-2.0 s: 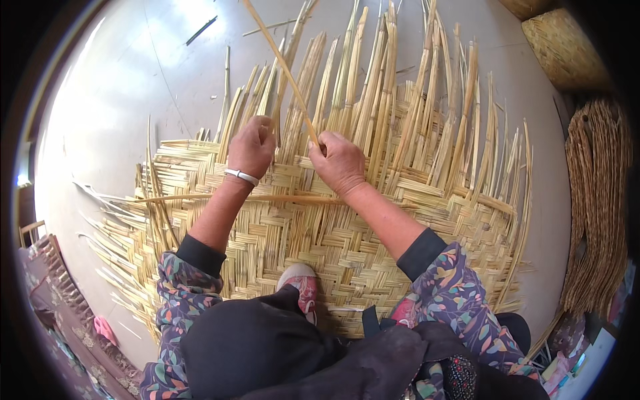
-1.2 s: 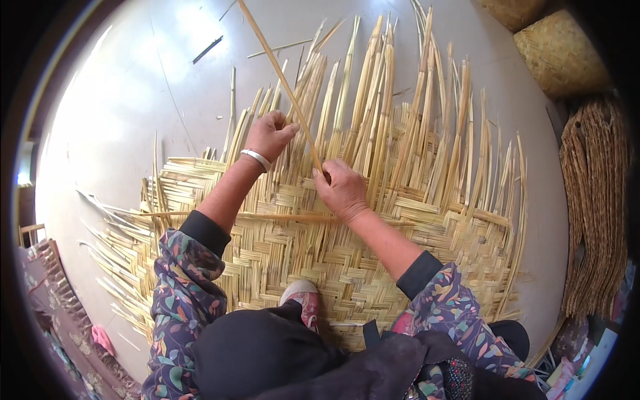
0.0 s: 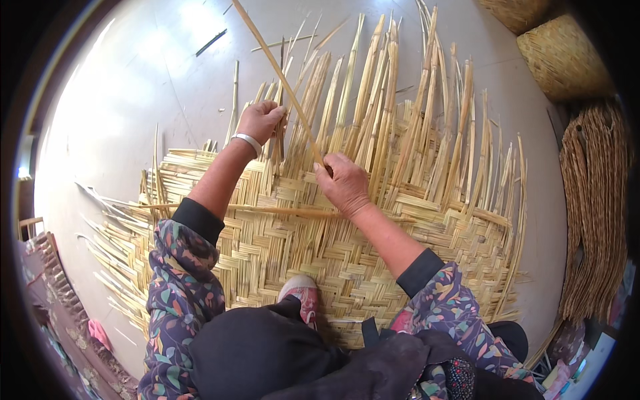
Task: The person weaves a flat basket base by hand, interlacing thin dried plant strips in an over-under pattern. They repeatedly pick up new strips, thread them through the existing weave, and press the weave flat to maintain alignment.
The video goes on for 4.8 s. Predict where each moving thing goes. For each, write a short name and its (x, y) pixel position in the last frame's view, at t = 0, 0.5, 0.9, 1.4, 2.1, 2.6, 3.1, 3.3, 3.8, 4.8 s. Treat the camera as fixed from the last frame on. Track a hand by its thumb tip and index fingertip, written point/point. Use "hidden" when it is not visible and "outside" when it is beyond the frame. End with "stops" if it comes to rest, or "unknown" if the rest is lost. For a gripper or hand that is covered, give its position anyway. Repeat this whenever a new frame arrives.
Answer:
left hand: (283, 107)/(285, 112) (277, 106)/(272, 94) (286, 117)/(284, 121) (277, 124)/(275, 126) (280, 129)/(277, 131) (290, 138)/(290, 127) (291, 138)/(289, 133) (287, 135)/(284, 124) (290, 143)/(299, 148) (284, 136)/(281, 136)

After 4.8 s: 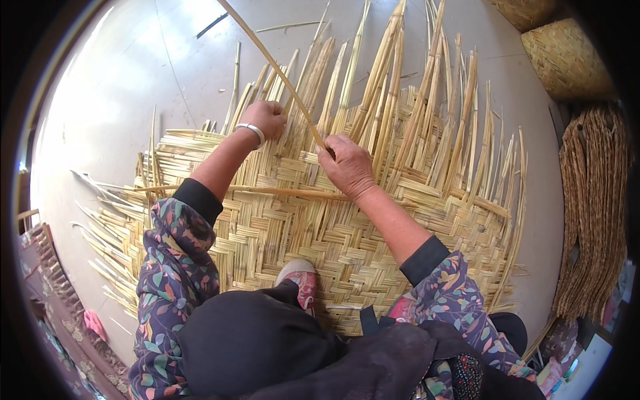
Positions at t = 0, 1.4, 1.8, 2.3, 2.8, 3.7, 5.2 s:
flat golden reed strip: (311, 125) (325, 120) (327, 121) (324, 126) (311, 140) (264, 139) (288, 111)
left hand: (285, 118)/(282, 117) (304, 129)/(293, 124) (309, 130)/(302, 123) (310, 133)/(312, 127) (261, 99)/(262, 88) (212, 139)/(212, 132) (258, 111)/(253, 106)
right hand: (322, 150)/(326, 150) (325, 145)/(332, 146) (326, 144)/(334, 144) (324, 139)/(329, 134) (315, 145)/(318, 141) (266, 142)/(269, 139) (271, 125)/(280, 117)

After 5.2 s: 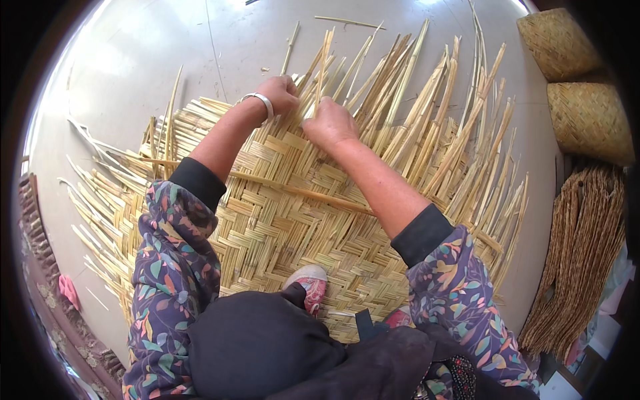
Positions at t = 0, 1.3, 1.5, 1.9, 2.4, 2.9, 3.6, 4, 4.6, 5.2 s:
flat golden reed strip: (317, 108) (304, 120) (305, 129) (302, 132) (382, 175) stops
long tapered reed strip: (282, 187) (282, 187) (282, 187) (282, 187) (283, 188) (322, 167) (342, 107) (359, 98) (349, 105) (355, 108)
left hand: (298, 103)/(292, 97) (276, 90)/(280, 82) (264, 96)/(265, 92) (257, 108)/(255, 102) (289, 189)/(289, 176) (340, 186)/(332, 179) (382, 122)/(379, 121) (390, 110)/(389, 102) (400, 101)/(399, 101) (414, 118)/(413, 123)
right hand: (313, 123)/(321, 117) (308, 128)/(310, 123) (312, 128)/(311, 122) (318, 147)/(311, 137) (315, 236)/(313, 225) (395, 193)/(384, 193) (425, 152)/(424, 153) (423, 163)/(420, 159) (451, 128)/(426, 131) (467, 110)/(452, 108)

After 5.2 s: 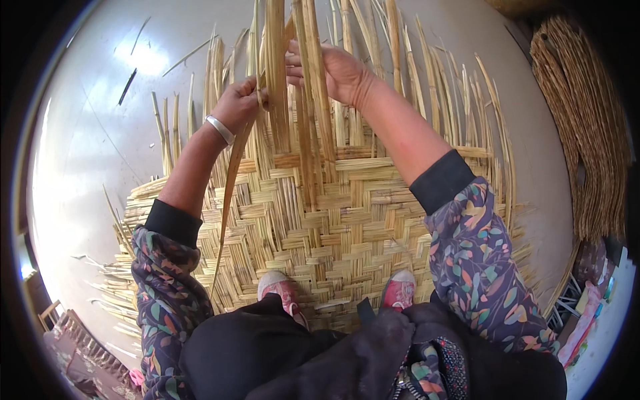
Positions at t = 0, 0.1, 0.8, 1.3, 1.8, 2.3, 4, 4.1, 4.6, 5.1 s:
long tapered reed strip: (252, 108) (256, 106) (299, 108) (312, 136) (328, 134) (336, 134) (306, 144) (306, 143) (209, 163) (189, 161)
left hand: (269, 89)/(275, 93) (269, 90)/(276, 93) (256, 121)/(248, 132) (257, 145)/(243, 157) (249, 141)/(241, 150) (246, 138)/(242, 145) (262, 148)/(249, 149) (262, 148)/(249, 149) (176, 165)/(173, 167) (123, 179)/(128, 173)
right hand: (297, 40)/(286, 52) (294, 36)/(285, 47) (355, 82)/(350, 85) (369, 121)/(355, 122) (373, 124)/(357, 125) (395, 127)/(378, 125) (340, 138)/(350, 135) (340, 137)/(350, 135) (312, 161)/(304, 150) (298, 178)/(286, 163)

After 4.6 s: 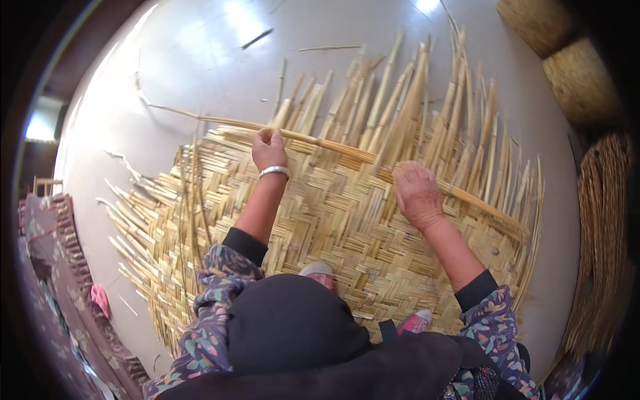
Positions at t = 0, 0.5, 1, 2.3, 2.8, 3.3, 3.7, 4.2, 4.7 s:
long tapered reed strip: (325, 144) (307, 132) (288, 129) (320, 140) (326, 146) (346, 151) (352, 158) (356, 156) (363, 157)
left hand: (279, 129)/(273, 128) (218, 110)/(225, 108) (200, 87)/(212, 83) (268, 74)/(285, 79) (280, 90)/(300, 106) (322, 117)/(334, 127) (334, 132)/(351, 138) (324, 103)/(343, 118) (355, 110)/(367, 108)
right hand: (402, 187)/(400, 175) (382, 194)/(378, 178) (261, 69)/(267, 58) outside/(229, 3) outside/(330, 4) outside/(323, 10) (243, 52)/(260, 76) outside/(307, 19) outside/(368, 11)

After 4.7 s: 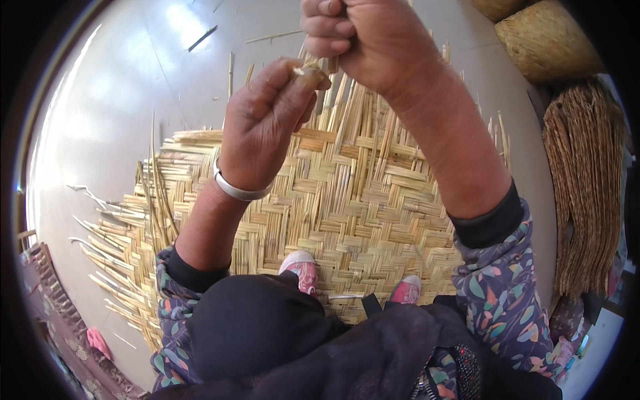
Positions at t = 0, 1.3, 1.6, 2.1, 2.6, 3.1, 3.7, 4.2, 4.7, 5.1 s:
long tapered reed strip: (320, 136) (350, 139) (350, 139) (344, 136) (338, 138) (340, 143) (343, 141) (334, 138) (331, 139) (329, 138)
thin reed offcut: hidden (272, 145) (237, 186) (244, 212) stops
left hand: (307, 79)/(318, 78) (142, 127)/(148, 127) (174, 183)/(168, 182) (227, 133)/(230, 134) (257, 114)/(266, 118) (288, 119)/(287, 118) (302, 128)/(299, 124) (287, 114)/(288, 110) (252, 104)/(252, 104) (251, 102)/(251, 98)
right hand: outside (322, 169)/(329, 172) (357, 214)/(362, 213) (320, 137)/(322, 129) (309, 140)/(321, 138) (315, 128)/(322, 129) (322, 125)/(334, 127) (315, 133)/(318, 130) stops

